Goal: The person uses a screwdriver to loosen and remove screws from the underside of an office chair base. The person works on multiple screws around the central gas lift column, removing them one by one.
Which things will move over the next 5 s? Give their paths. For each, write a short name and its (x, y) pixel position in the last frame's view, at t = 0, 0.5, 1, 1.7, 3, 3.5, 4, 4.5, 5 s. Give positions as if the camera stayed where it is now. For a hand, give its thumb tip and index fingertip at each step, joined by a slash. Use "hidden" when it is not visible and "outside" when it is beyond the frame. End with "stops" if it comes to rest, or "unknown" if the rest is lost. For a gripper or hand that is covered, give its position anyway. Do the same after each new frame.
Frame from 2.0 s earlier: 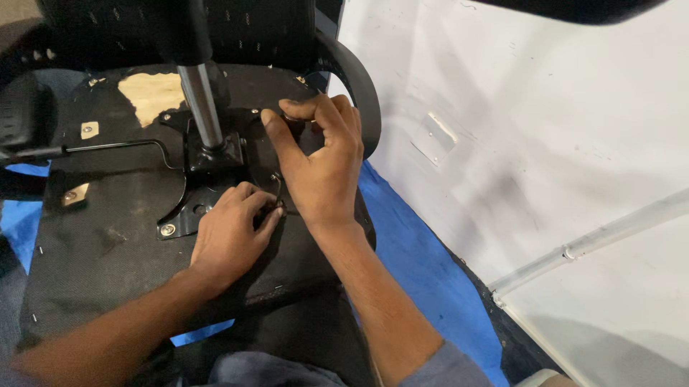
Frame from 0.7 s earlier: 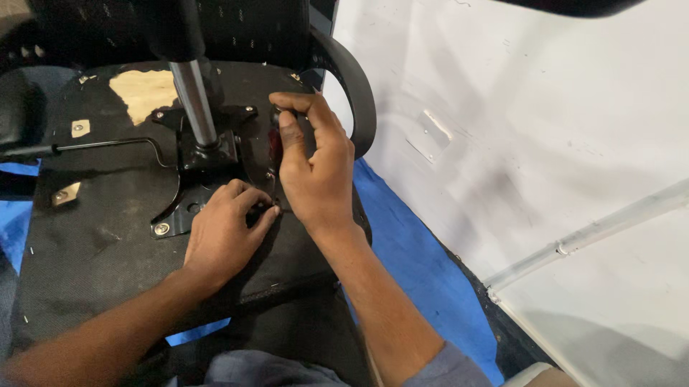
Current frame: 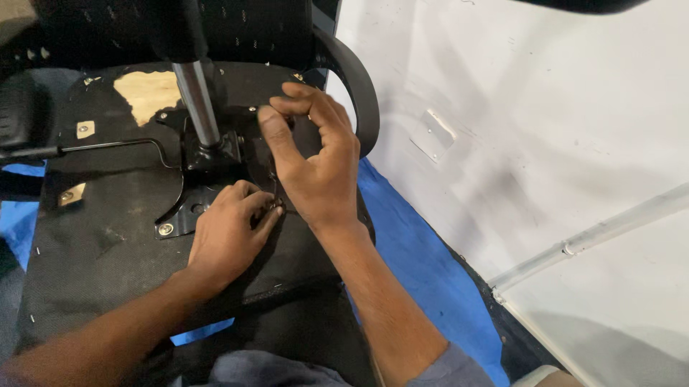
red-handled screwdriver: (276, 156) (277, 146) (277, 148) (283, 141) (275, 151) (274, 150) (274, 151) (275, 153) (268, 155)
right hand: (262, 110)/(276, 94) (276, 111)/(274, 105) (278, 112)/(277, 113) (258, 119)/(279, 124) (268, 112)/(267, 107) (268, 114)/(267, 107) (268, 113)/(264, 107) (269, 115)/(272, 108) (263, 121)/(262, 109)

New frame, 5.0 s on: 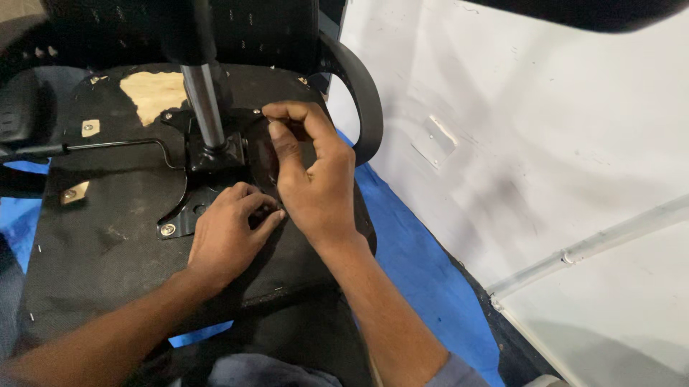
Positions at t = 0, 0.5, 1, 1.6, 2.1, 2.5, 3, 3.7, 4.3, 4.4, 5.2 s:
red-handled screwdriver: (272, 157) (279, 155) (280, 156) (276, 157) (290, 142) (283, 151) (281, 158) (290, 144) (281, 153) (278, 156) (267, 161)
left hand: (279, 216)/(271, 206) (278, 218)/(272, 209) (278, 218)/(272, 210) (279, 216)/(274, 207) (276, 217)/(275, 195) (277, 216)/(274, 195) (278, 214)/(274, 200) (279, 215)/(273, 201) (280, 215)/(272, 199) (280, 215)/(272, 200) (252, 209)/(267, 215)
right hand: (268, 122)/(267, 111) (277, 122)/(276, 115) (278, 116)/(279, 107) (270, 119)/(273, 104) (263, 121)/(276, 114) (287, 114)/(269, 96) (284, 136)/(266, 144) (269, 118)/(275, 88) (274, 111)/(276, 105) (273, 114)/(269, 104) (275, 116)/(256, 118)

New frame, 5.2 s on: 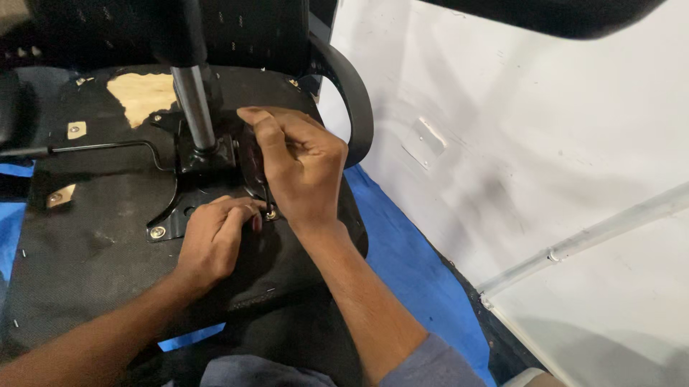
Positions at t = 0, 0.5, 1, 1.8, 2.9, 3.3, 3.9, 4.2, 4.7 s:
red-handled screwdriver: (257, 161) (268, 158) (277, 158) (278, 153) (272, 153) (274, 160) (267, 159) (276, 156) (276, 152)
left hand: (243, 210)/(259, 216) (247, 199)/(256, 211) (243, 204)/(261, 204) (257, 202)/(260, 198) (268, 220)/(265, 198) (271, 221)/(266, 204) (273, 219)/(266, 207) (271, 218)/(270, 201) (272, 220)/(268, 201)
right hand: (265, 117)/(247, 119) (268, 116)/(267, 120) (279, 116)/(283, 114) (292, 110)/(277, 112) (266, 115)/(274, 100) (264, 118)/(281, 117) (254, 122)/(263, 114) (259, 122)/(280, 116) (256, 122)/(269, 111)

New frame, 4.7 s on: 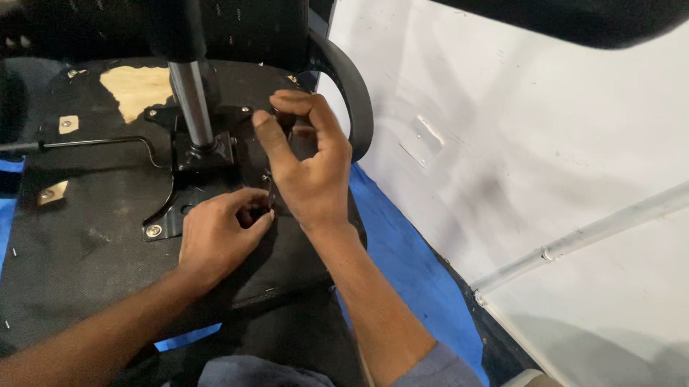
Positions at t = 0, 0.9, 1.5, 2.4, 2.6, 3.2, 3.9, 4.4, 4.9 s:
left hand: (271, 217)/(266, 198) (272, 213)/(262, 199) (270, 217)/(263, 198) (269, 215)/(256, 181) (274, 217)/(258, 176) (270, 216)/(266, 195) stops
right hand: (259, 117)/(272, 107) (275, 107)/(285, 97) (275, 114)/(267, 102) (266, 113)/(274, 99) (261, 117)/(261, 101) (273, 110)/(287, 107) (264, 110)/(282, 115) (267, 109)/(280, 112) (270, 109)/(287, 105)

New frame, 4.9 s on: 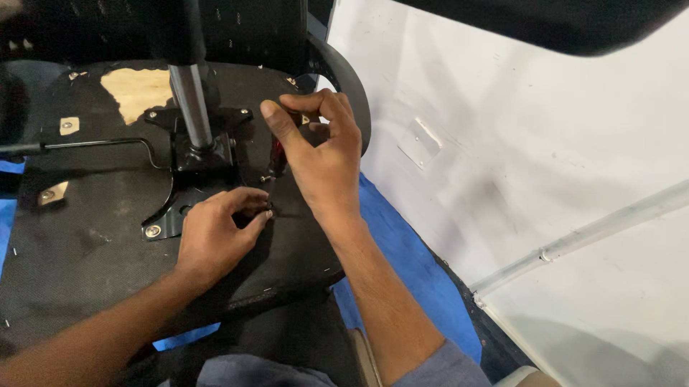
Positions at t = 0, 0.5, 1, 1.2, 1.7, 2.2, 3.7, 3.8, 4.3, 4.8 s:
red-handled screwdriver: (278, 155) (273, 150) (275, 154) (278, 156) (277, 157) (277, 150) (268, 151) (263, 154) (263, 152) (268, 150)
right hand: (269, 110)/(285, 106) (250, 120)/(270, 114) (274, 116)/(279, 104) (268, 115)/(284, 113) (264, 115)/(282, 109) (259, 116)/(278, 110) (270, 112)/(267, 109) (259, 112)/(264, 111) (254, 110)/(258, 105) (269, 110)/(264, 103)

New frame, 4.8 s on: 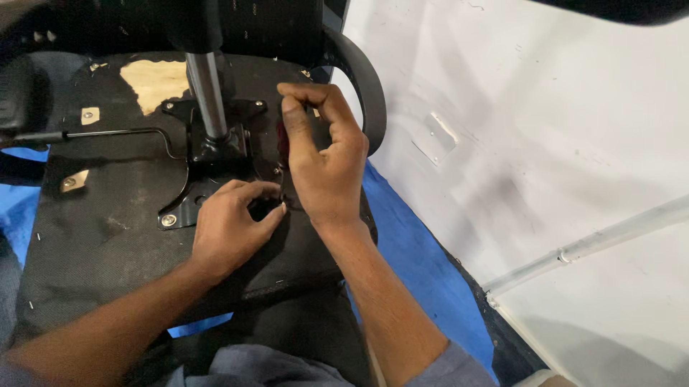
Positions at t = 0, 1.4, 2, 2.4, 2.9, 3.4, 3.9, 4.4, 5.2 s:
right hand: (284, 102)/(280, 95) (261, 98)/(281, 105) (255, 109)/(278, 114) (284, 109)/(294, 95) (287, 103)/(296, 96) (279, 96)/(294, 101) (282, 99)/(292, 91) (286, 95)/(292, 95) (285, 105)/(290, 98)

